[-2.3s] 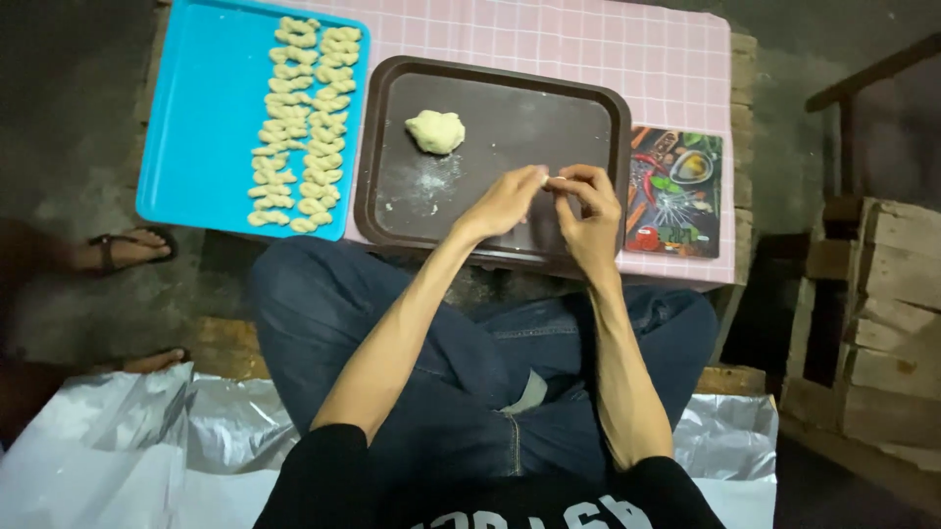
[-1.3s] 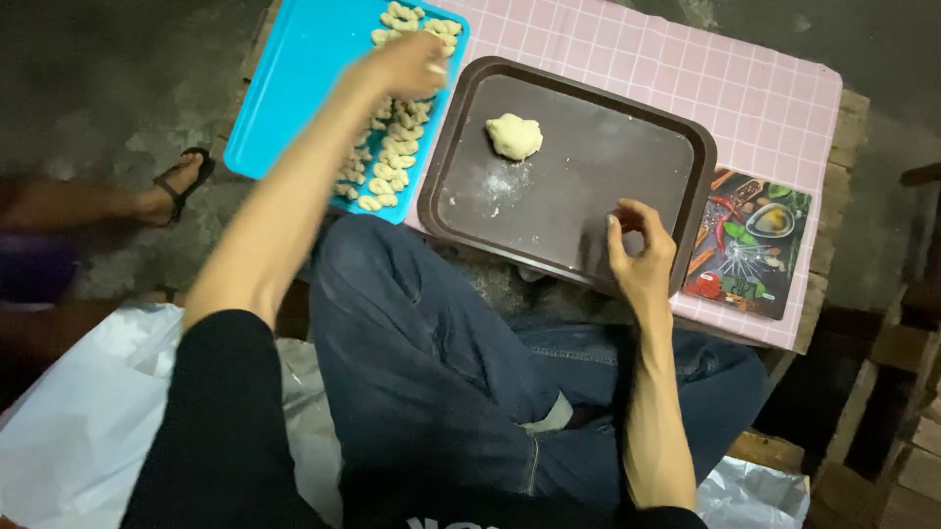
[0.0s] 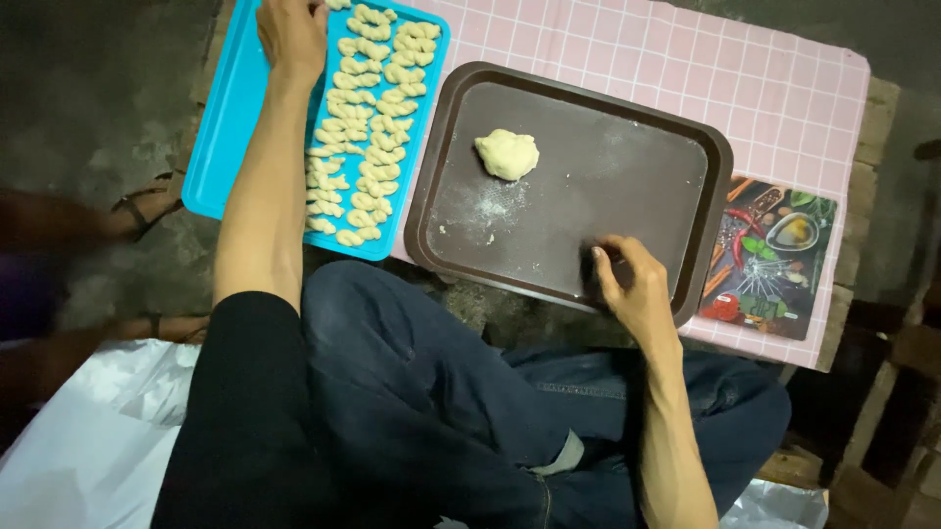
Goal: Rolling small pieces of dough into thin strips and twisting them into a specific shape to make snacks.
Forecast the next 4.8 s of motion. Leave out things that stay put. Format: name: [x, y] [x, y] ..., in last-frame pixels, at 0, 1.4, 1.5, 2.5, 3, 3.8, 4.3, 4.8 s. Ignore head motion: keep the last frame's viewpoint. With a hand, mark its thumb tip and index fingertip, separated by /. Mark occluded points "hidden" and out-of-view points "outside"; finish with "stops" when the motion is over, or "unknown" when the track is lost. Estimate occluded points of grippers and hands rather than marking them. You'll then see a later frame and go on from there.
large dough lump: [507, 154] [556, 139] [571, 166] [610, 264] [644, 268] [580, 167] [538, 206] [540, 190]
small dough piece / strip: hidden hidden hidden [657, 255] [709, 258] [828, 274] [816, 272] [772, 277]
left hand: [325, 0]/[313, 16] [574, 144]/[570, 127] [585, 168]/[580, 152] [647, 261]/[616, 258] [667, 263]/[650, 256] [590, 162]/[598, 140] [535, 186]/[537, 185] [528, 216]/[541, 174]
right hand: [598, 256]/[602, 243] [597, 286]/[614, 253] [595, 285]/[631, 244] [650, 261]/[653, 242] [702, 257]/[713, 238] [835, 289]/[849, 264] [819, 293]/[872, 278] [774, 304]/[780, 274]

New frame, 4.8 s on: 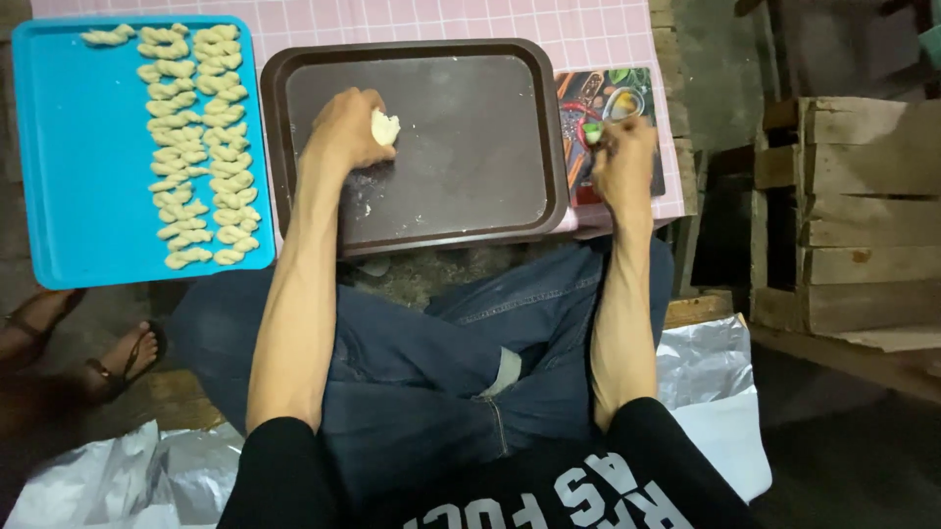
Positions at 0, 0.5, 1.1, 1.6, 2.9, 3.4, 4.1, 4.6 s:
large dough lump: [379, 128] [365, 133] [344, 129] stops
small dough piece / strip: [597, 131] [602, 135] [478, 148] [507, 182] [454, 166] [459, 181] [467, 170] [472, 163]
left hand: [382, 158]/[377, 115] [384, 102]/[362, 67] [426, 96]/[465, 106] [512, 168]/[507, 126] [403, 97]/[464, 70] [410, 120]/[401, 96] stops
right hand: [608, 153]/[601, 125] [606, 130]/[627, 123] [485, 165]/[484, 137] [545, 148]/[526, 114] [445, 197]/[451, 158] [479, 193]/[463, 156] [430, 86]/[462, 37] [446, 193]/[471, 146]

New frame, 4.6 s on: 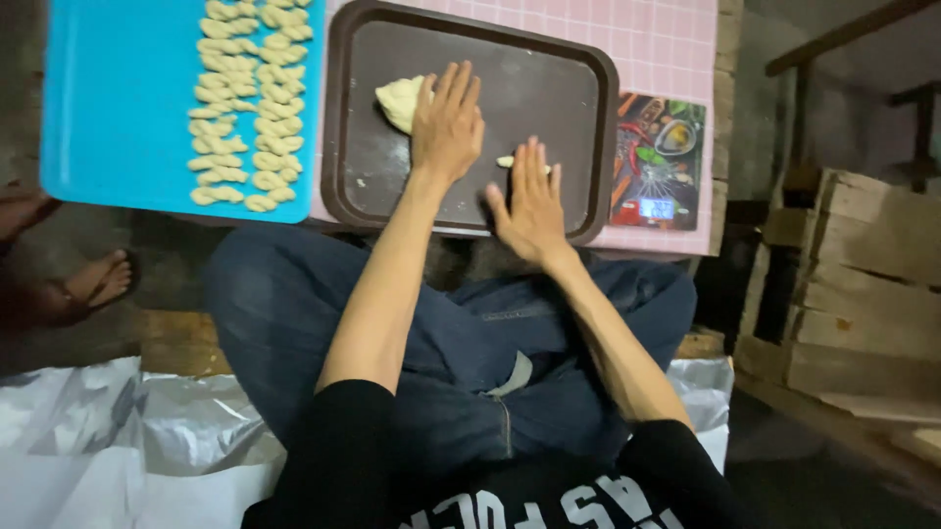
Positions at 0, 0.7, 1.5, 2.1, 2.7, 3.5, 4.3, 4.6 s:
small dough piece / strip: [523, 165] [513, 186] [513, 189] hidden hidden [518, 158] [518, 184] [520, 186]
left hand: [475, 112]/[474, 77] [467, 109]/[467, 78] [473, 102]/[476, 80] [490, 104]/[493, 83] [464, 102]/[464, 73] [470, 91]/[469, 64] stops
right hand: [492, 189]/[525, 147] [482, 225]/[509, 179] [481, 223]/[518, 177] [512, 88]/[562, 48] [494, 103]/[537, 64] [490, 161]/[529, 121] [480, 216]/[510, 172] [508, 73]/[552, 34]

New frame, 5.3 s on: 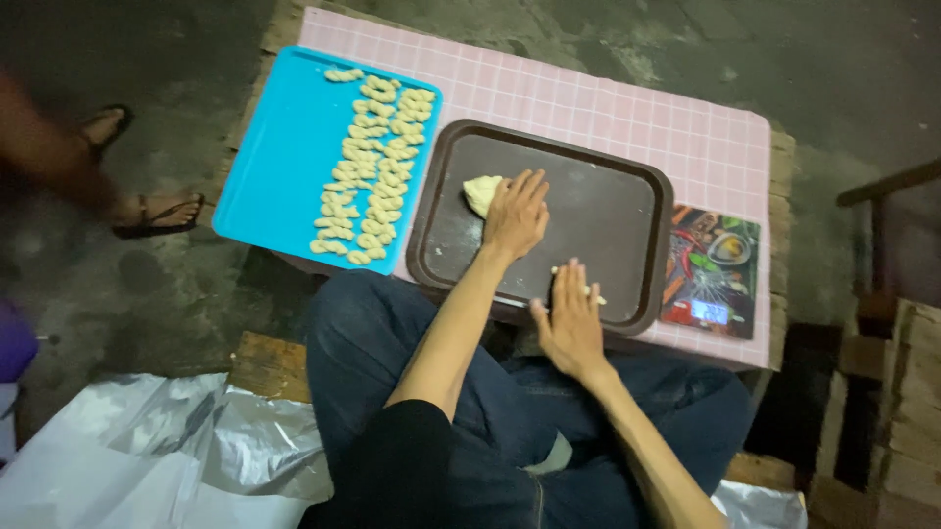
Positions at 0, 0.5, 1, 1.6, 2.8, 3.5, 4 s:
small dough piece / strip: [578, 285] [578, 296] [578, 308] [600, 245] [587, 247] [595, 193] [584, 191]
left hand: [544, 202]/[547, 185] [541, 207]/[544, 188] [540, 218]/[541, 202] [543, 217]/[545, 196] [566, 257]/[575, 228] [576, 179]/[583, 176] [585, 188]/[584, 175]
right hand: [533, 303]/[562, 269] [570, 210]/[612, 181] [532, 342]/[565, 303] [558, 210]/[599, 180] [608, 238]/[613, 219] [603, 219]/[601, 203] [571, 224]/[597, 194]

